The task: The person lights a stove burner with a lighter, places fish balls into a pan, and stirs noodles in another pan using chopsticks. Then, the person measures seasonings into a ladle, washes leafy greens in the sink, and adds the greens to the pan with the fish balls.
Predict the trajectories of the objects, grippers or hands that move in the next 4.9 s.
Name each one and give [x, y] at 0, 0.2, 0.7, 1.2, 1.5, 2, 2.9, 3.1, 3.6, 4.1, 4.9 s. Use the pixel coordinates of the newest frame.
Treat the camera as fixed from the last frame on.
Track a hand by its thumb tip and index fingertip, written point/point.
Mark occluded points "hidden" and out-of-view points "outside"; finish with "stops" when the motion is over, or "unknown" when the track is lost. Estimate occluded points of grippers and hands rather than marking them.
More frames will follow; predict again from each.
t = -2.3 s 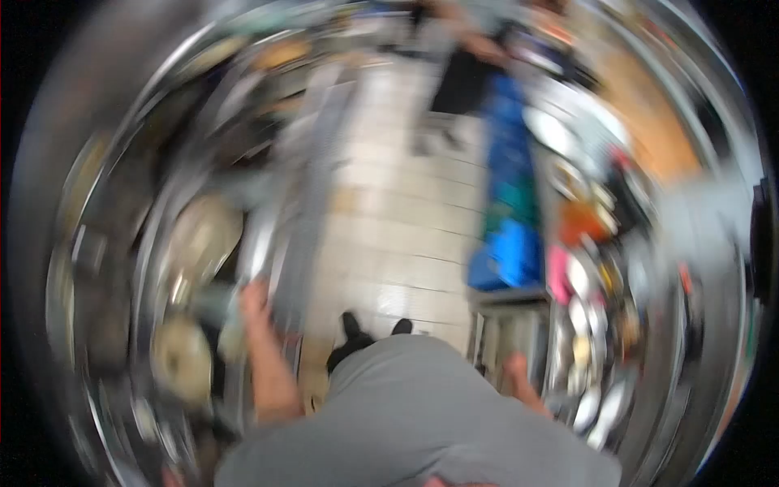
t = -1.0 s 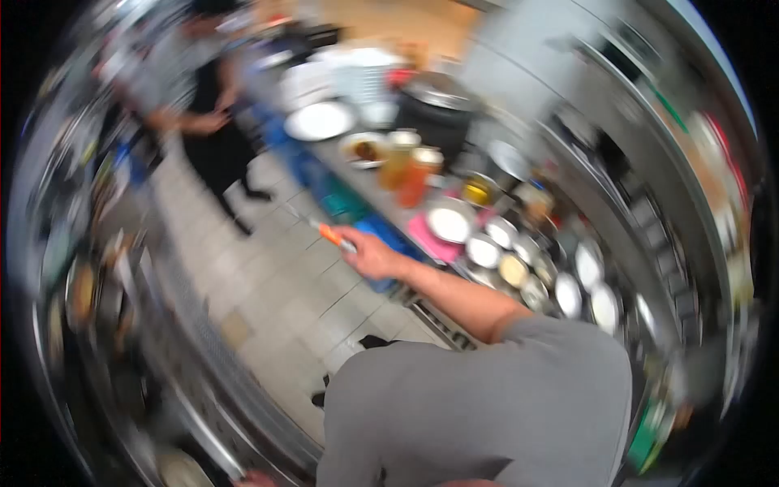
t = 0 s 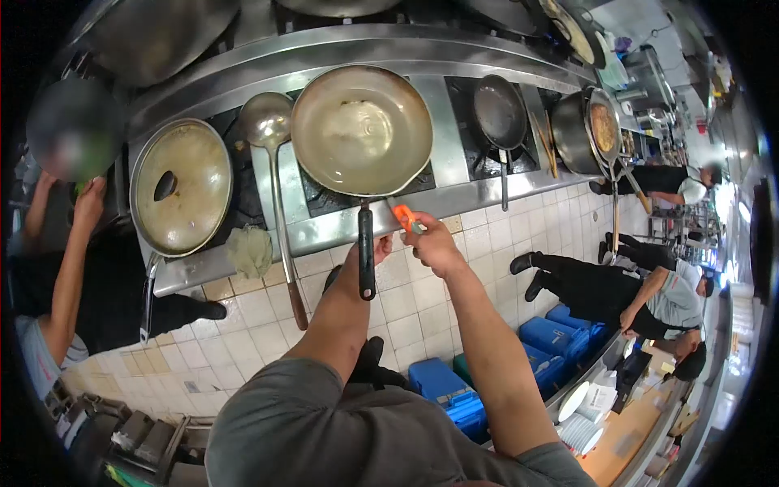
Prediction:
orange utility lighter: [405, 219] [403, 218] [406, 234] [516, 448] outside hidden hidden hidden hidden hidden hidden
small steel bowl: hidden [77, 153] [77, 153] [77, 153] [77, 153] [77, 153] [92, 131] [84, 140] [90, 145] [349, 208] [250, 259]
white fish balls: hidden hidden hidden hidden hidden hidden [87, 136] [78, 145] [79, 156] [353, 229] [130, 309]
left hand: [387, 225]/[389, 223] [392, 243]/[394, 242] [376, 292]/[378, 291] [372, 325]/[365, 330] [387, 365]/[383, 367] [381, 444]/[382, 434] [74, 150]/[74, 150] [69, 154]/[70, 155] [63, 174]/[61, 172] [298, 225]/[291, 219] [208, 289]/[205, 287]
right hand: [406, 234]/[407, 218] [403, 237]/[407, 216] [404, 254]/[408, 229] [510, 452]/[507, 450] outside outside [345, 434]/[347, 433] [347, 423]/[350, 419] [346, 383]/[354, 377] [392, 318]/[403, 299] [228, 337]/[225, 308]

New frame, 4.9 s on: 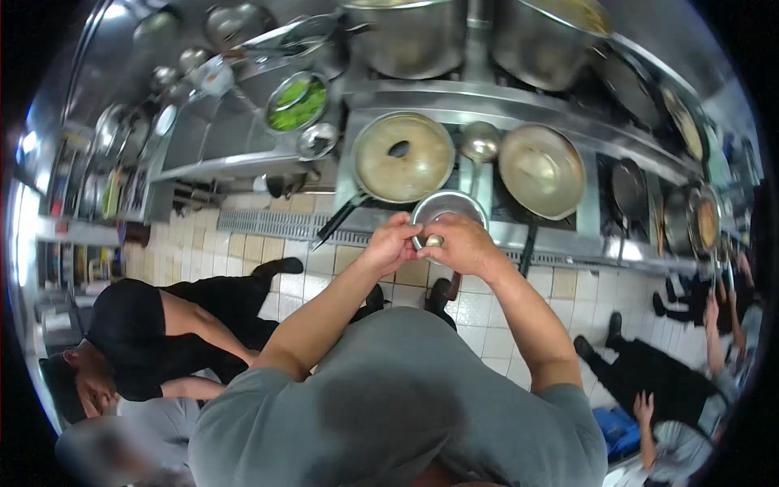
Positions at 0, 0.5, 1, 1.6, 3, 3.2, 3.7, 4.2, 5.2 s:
small steel bowl: [449, 217] [230, 210] [184, 188] [176, 188] [125, 325] [123, 333] [114, 322] [115, 315] [150, 144]
white fish balls: [336, 210] [251, 212] [206, 195] [179, 193] [143, 326] [143, 336] [131, 328] [120, 316] [166, 145]
round metal sink strainer: hidden hidden hidden [283, 141] [166, 215] [158, 284] [147, 301] [116, 239] hidden
left hand: [415, 221]/[412, 220] [245, 215]/[247, 211] [195, 203]/[195, 201] [170, 196]/[174, 196] [144, 333]/[145, 334] [143, 340]/[144, 343] [130, 332]/[131, 333] [120, 326]/[121, 323] [158, 151]/[163, 148]
right hand: [423, 251]/[427, 234] [241, 207]/[243, 191] [227, 154]/[229, 157] [282, 130]/[290, 123] [163, 214]/[164, 215] [155, 279]/[156, 278] [144, 298]/[145, 298] [114, 237]/[116, 232] [173, 117]/[177, 117]

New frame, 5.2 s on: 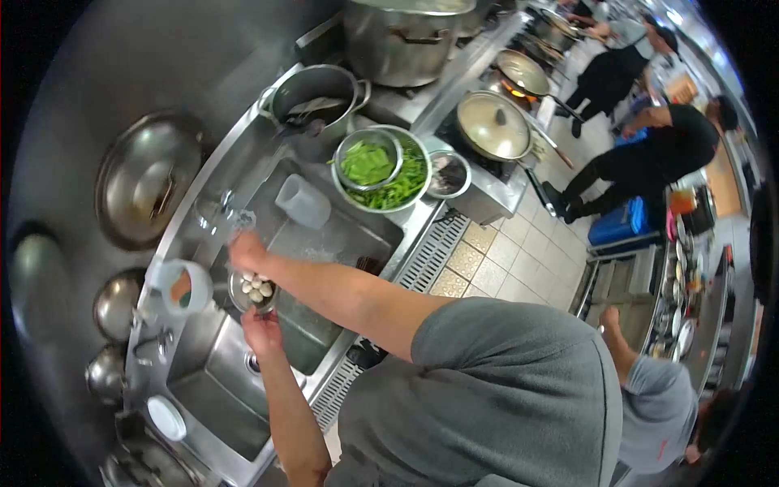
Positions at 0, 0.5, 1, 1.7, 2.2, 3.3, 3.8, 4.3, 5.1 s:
small steel bowl: [253, 289] [261, 221] [255, 232] [243, 244] [273, 301] hidden hidden [395, 349] [257, 324]
white fish balls: [256, 287] hidden hidden hidden [289, 278] hidden [531, 77] [525, 72] [525, 72]
left hand: [251, 304]/[251, 298] [246, 229]/[243, 227] [239, 245]/[239, 242] [236, 226]/[236, 231] [270, 297]/[267, 292] [352, 480]/[344, 481] [433, 428]/[418, 436] [393, 367]/[385, 359] [268, 336]/[268, 339]
right hand: [231, 251]/[234, 250] [252, 236]/[250, 222] [245, 238]/[241, 227] [230, 236]/[228, 234] [278, 276]/[275, 267] [607, 203]/[601, 200] [538, 73]/[536, 68] [588, 112]/[585, 110] [225, 222]/[223, 225]

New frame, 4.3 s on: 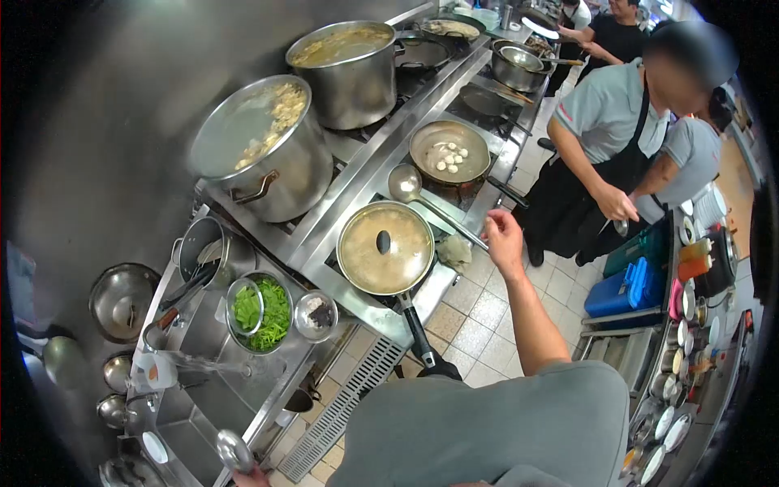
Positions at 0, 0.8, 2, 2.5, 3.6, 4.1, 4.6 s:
small steel bowl: [235, 452] [193, 407] [395, 436] hidden hidden hidden hidden
glass pan lid with black knob: [385, 247] [385, 247] [385, 247] [385, 247] [381, 246] [345, 159] [310, 71]
left hand: [223, 461]/[231, 455] [199, 416]/[199, 418] [289, 444]/[292, 437] [368, 454]/[368, 443] [386, 235]/[375, 230] unknown
right hand: [488, 216]/[487, 212] [172, 339]/[173, 340] [402, 453]/[414, 438] [560, 461]/[555, 462] [529, 281]/[531, 281] unknown

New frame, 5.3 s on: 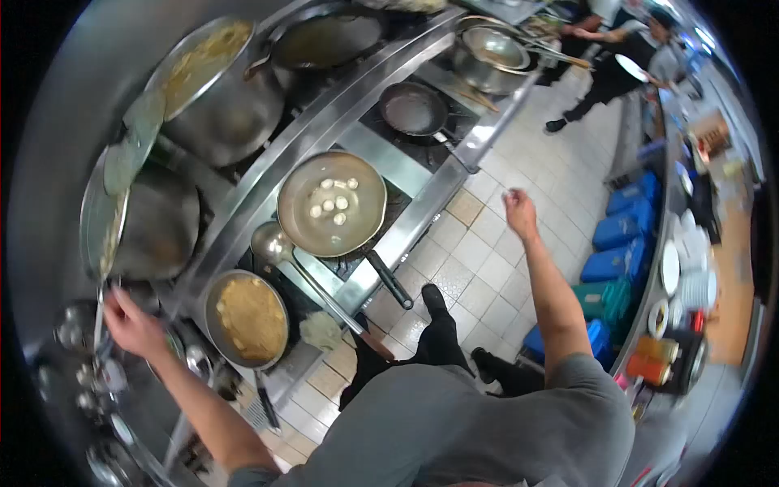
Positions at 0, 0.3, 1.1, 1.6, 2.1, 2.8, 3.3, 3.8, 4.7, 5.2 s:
wooden chopstick: [477, 96] [478, 99] [514, 216] [518, 260] [521, 240] [236, 357] [207, 377] [209, 345] [202, 369] [205, 359]
wooden chopstick: [480, 94] [480, 96] [516, 215] [521, 258] [523, 239] [292, 348] [248, 340] [227, 341] [256, 338] [244, 349]
left hand: [115, 283]/[121, 288] [357, 383]/[352, 387] [333, 330]/[335, 332] [335, 338]/[329, 338] [332, 339]/[330, 343] [259, 381]/[263, 374] [198, 377]/[201, 374] [199, 353]/[203, 348] [190, 374]/[193, 369] [215, 356]/[221, 349]
right hand: [507, 192]/[513, 190] [493, 103]/[502, 96] [515, 237]/[512, 237] [518, 281]/[516, 280] [522, 264]/[519, 265] [331, 333]/[315, 328] [269, 320]/[271, 318] [248, 329]/[251, 325] [274, 322]/[277, 318] [267, 332]/[263, 330]

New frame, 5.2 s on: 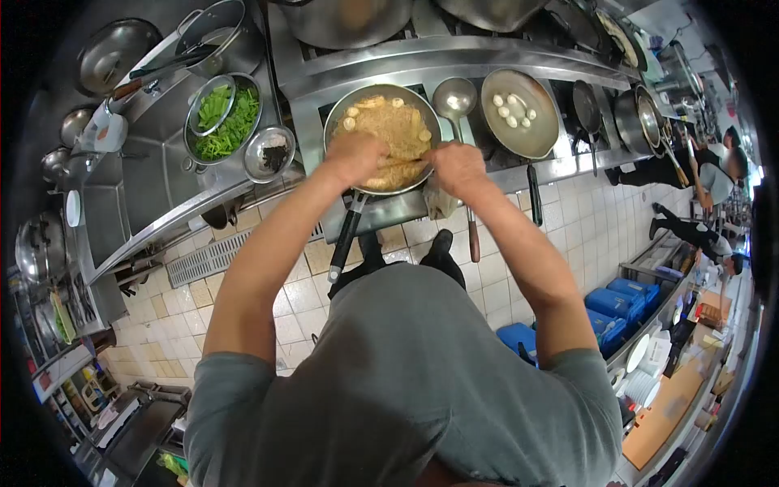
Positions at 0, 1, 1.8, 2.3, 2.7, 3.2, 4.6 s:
wooden chopstick: [346, 141] [373, 129] [341, 152] [323, 167] [402, 207] [671, 179] [635, 128]
wooden chopstick: [413, 159] [388, 145] [443, 145] [460, 151] [465, 177] [673, 181] [637, 129]
left hand: [367, 146]/[374, 144] [344, 134]/[354, 128] [323, 128]/[324, 127] [301, 185]/[310, 177] [417, 197]/[421, 189] [515, 239]/[513, 221] outside
right hand: [447, 161]/[433, 158] [429, 164]/[417, 153] [459, 158]/[452, 153] [485, 184]/[475, 173] [484, 205]/[475, 203] [614, 176]/[610, 173] [508, 352]/[507, 351]

